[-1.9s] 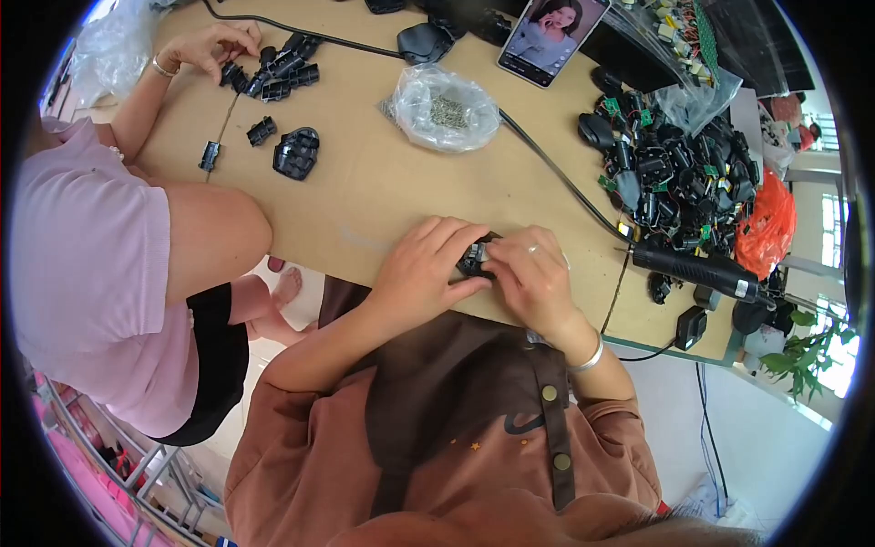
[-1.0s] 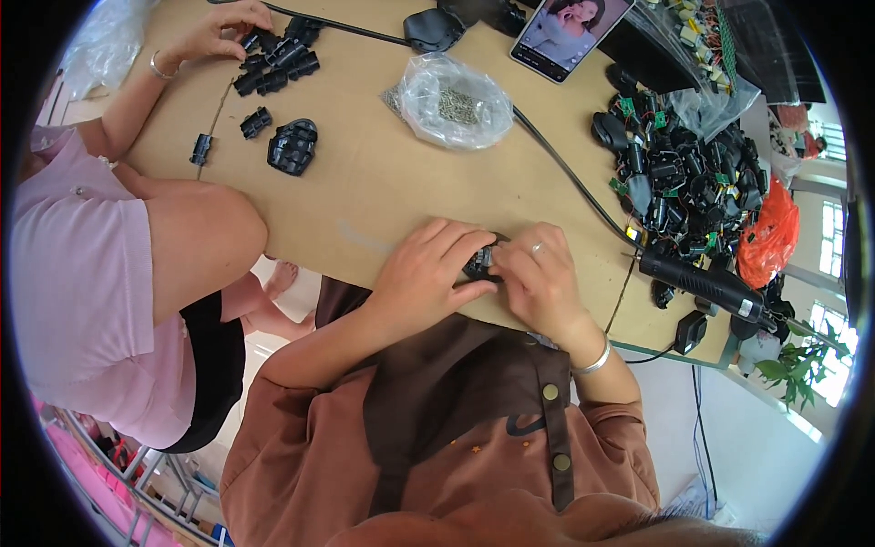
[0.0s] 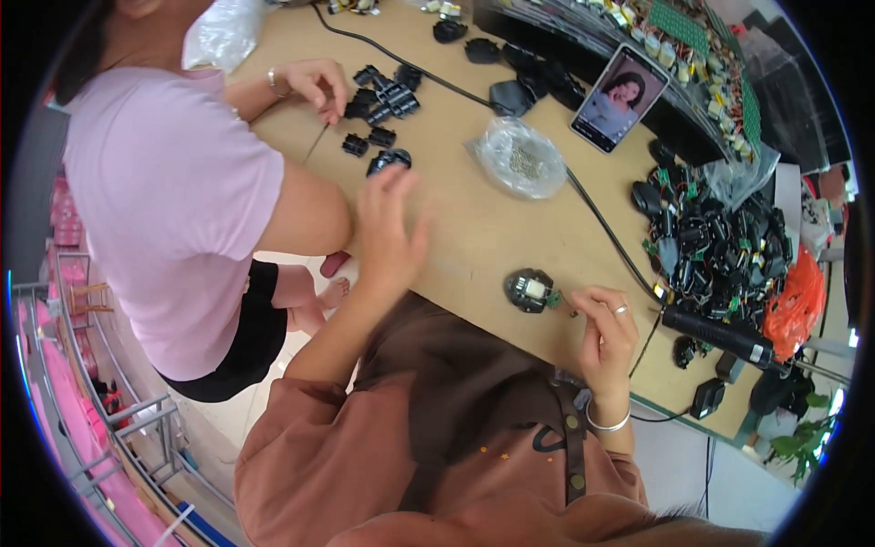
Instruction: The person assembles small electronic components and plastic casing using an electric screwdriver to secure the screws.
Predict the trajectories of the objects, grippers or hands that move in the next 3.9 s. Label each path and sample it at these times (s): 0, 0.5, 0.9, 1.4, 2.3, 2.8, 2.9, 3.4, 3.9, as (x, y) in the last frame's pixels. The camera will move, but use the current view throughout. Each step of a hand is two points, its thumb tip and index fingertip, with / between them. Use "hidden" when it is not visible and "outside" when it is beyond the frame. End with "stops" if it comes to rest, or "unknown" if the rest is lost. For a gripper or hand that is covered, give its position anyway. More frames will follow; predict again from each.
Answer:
small black plastic cover: (381, 138) (471, 203) (540, 261) (557, 286) (519, 289) (528, 281) stops
black electric screwdriver: (718, 335) (718, 335) (718, 335) (718, 335) (718, 335) (718, 335) (718, 329) (721, 354) (717, 349)
left hand: (430, 216)/(414, 175) (399, 123)/(401, 113) (517, 236)/(528, 221) (518, 314)/(530, 262) (519, 310)/(526, 264) (527, 271)/(524, 253) (528, 260)/(526, 242) (521, 157)/(519, 149) (537, 157)/(535, 150)
right hand: (591, 321)/(580, 300) (589, 297)/(580, 284) (558, 284)/(564, 256) (554, 300)/(564, 274) (536, 297)/(537, 287) (721, 347)/(737, 345) (726, 337)/(737, 326) (738, 362)/(754, 293) (728, 344)/(759, 284)

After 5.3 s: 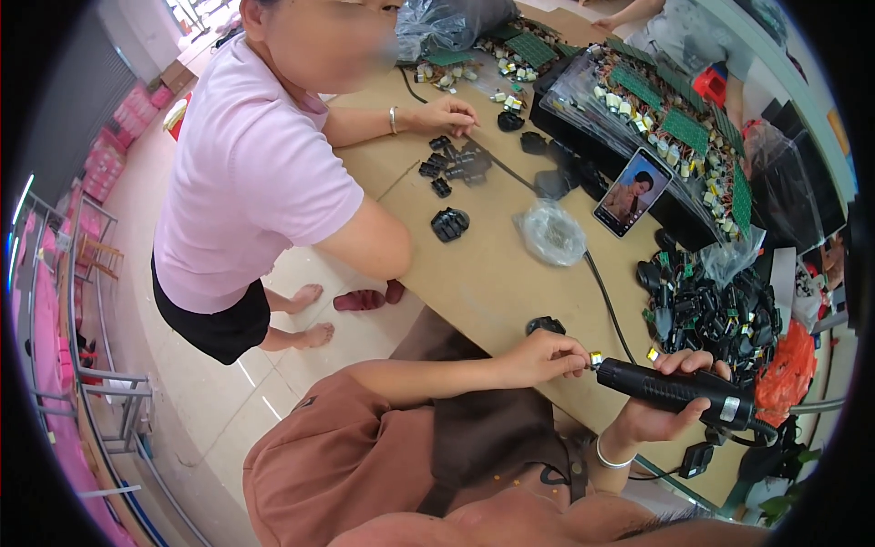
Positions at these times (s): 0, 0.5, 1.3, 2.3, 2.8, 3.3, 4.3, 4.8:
black electric screwdriver: (675, 391) (673, 346) (654, 348) stops
left hand: (583, 362)/(587, 365) (529, 331)/(531, 317) (541, 356)/(543, 329) stops
right hand: (705, 404)/(721, 356) (685, 375)/(716, 325) (662, 336)/(682, 314) stops

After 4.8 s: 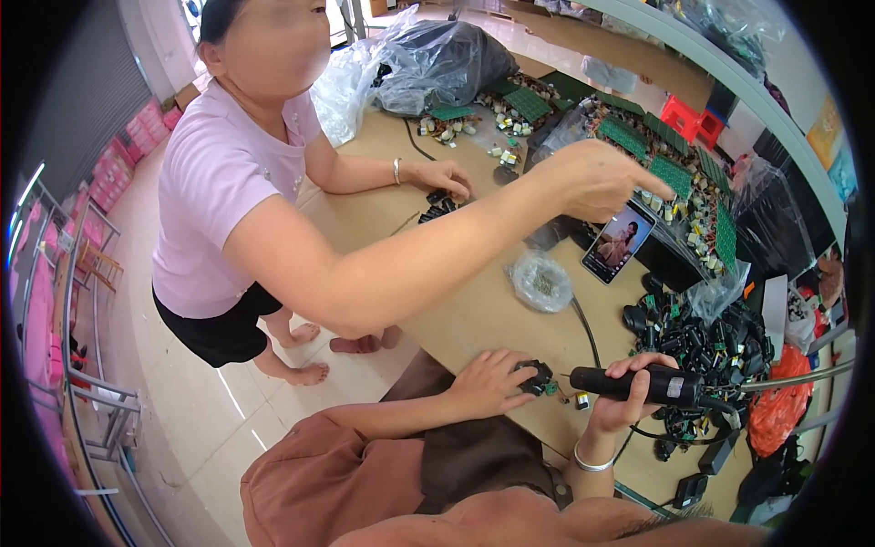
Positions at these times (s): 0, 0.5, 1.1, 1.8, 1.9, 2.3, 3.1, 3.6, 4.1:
black electric screwdriver: (637, 386) (638, 386) (639, 385) (639, 386) (638, 385) (639, 389) (622, 372) stops
right hand: (645, 371)/(662, 354) (642, 374)/(667, 356) (652, 383)/(666, 352) (651, 384)/(667, 352) (650, 382)/(667, 351) (648, 384)/(668, 356) (605, 363)/(634, 336) stops

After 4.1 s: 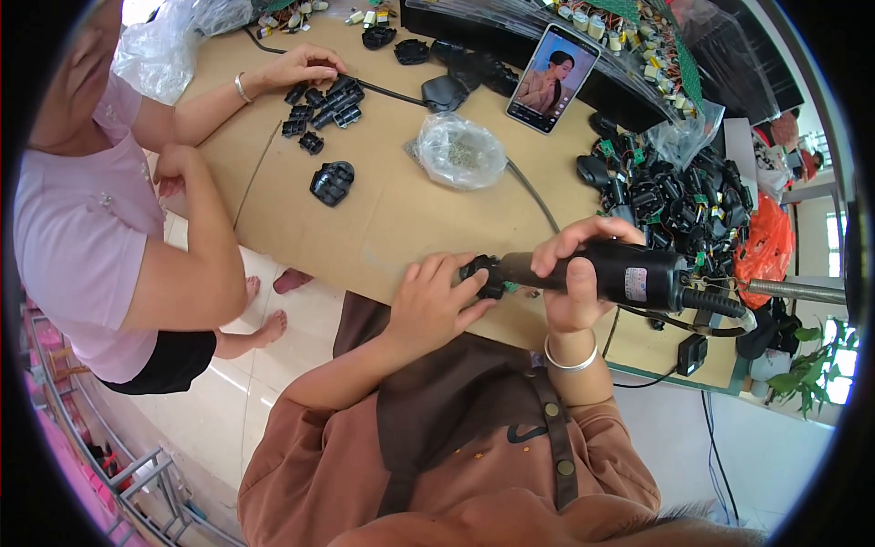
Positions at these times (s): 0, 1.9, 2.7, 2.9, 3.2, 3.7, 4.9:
black plastic casing with wired circuit board: (483, 276) (490, 277) (488, 295) (488, 295) (486, 284) stops
black electric screwdriver: (599, 273) (613, 289) (631, 285) (639, 296) (633, 291) (627, 283) (616, 278)
left hand: (486, 304)/(480, 276) (487, 294)/(478, 262) outside (488, 254)/(478, 224) (482, 276)/(464, 249) (489, 298)/(478, 263) (489, 303)/(485, 271)
right hand: (577, 267)/(607, 216) (606, 281)/(633, 241) (640, 269)/(663, 239) (646, 281)/(667, 249) (635, 274)/(658, 244) (628, 266)/(651, 241) (617, 260)/(642, 234)

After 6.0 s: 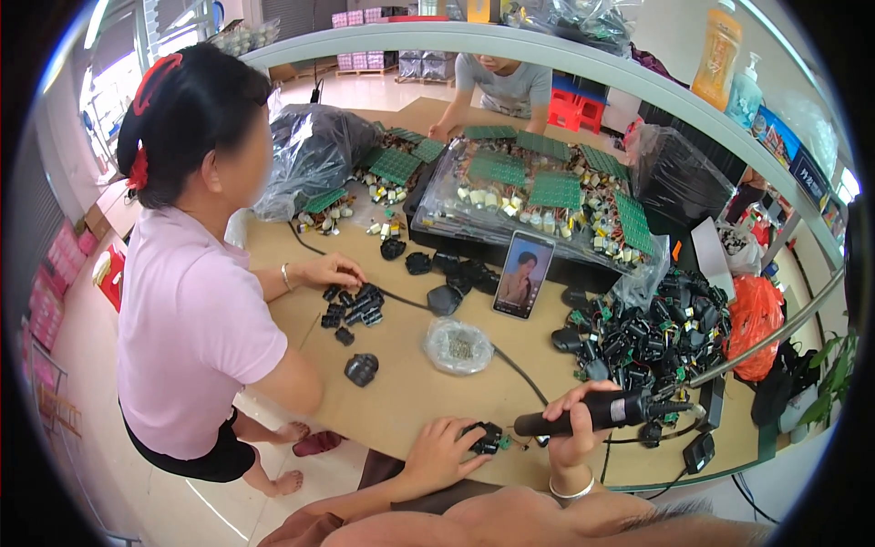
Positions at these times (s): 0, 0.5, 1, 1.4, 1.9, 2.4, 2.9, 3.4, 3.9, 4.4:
black electric screwdriver: (584, 416) (594, 418) (590, 411) (590, 415) (591, 414) (584, 418) (552, 414) (549, 413) (545, 413) (537, 411)
right hand: (578, 405)/(597, 381) (592, 421)/(612, 393) (587, 416)/(609, 392) (585, 422)/(607, 396) (583, 420)/(604, 394) (576, 428)/(602, 397) (549, 421)/(573, 382) (545, 419)/(566, 380) (537, 424)/(555, 392) (525, 417)/(543, 396)

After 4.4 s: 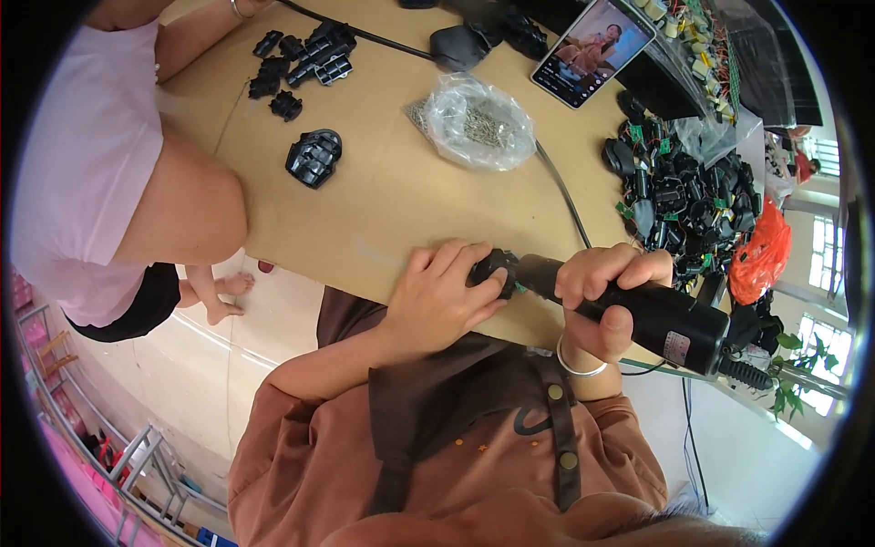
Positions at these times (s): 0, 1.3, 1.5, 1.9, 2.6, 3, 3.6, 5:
black electric screwdriver: (628, 306) (670, 319) (667, 317) (664, 313) (664, 409) (651, 413) (626, 361) (607, 350)
left hand: (498, 306)/(498, 276) (479, 125)/(479, 120) (475, 120)/(473, 116) (498, 147)/(495, 141) (531, 326)/(535, 319) (519, 324)/(526, 319) (499, 298)/(501, 265) (495, 298)/(508, 266)
right hand: (618, 321)/(632, 275) (672, 316)/(696, 274) (672, 312)/(695, 271) (674, 310)/(698, 269) (683, 440)/(711, 383) (678, 459)/(720, 396) (647, 391)/(686, 325) (606, 387)/(641, 313)

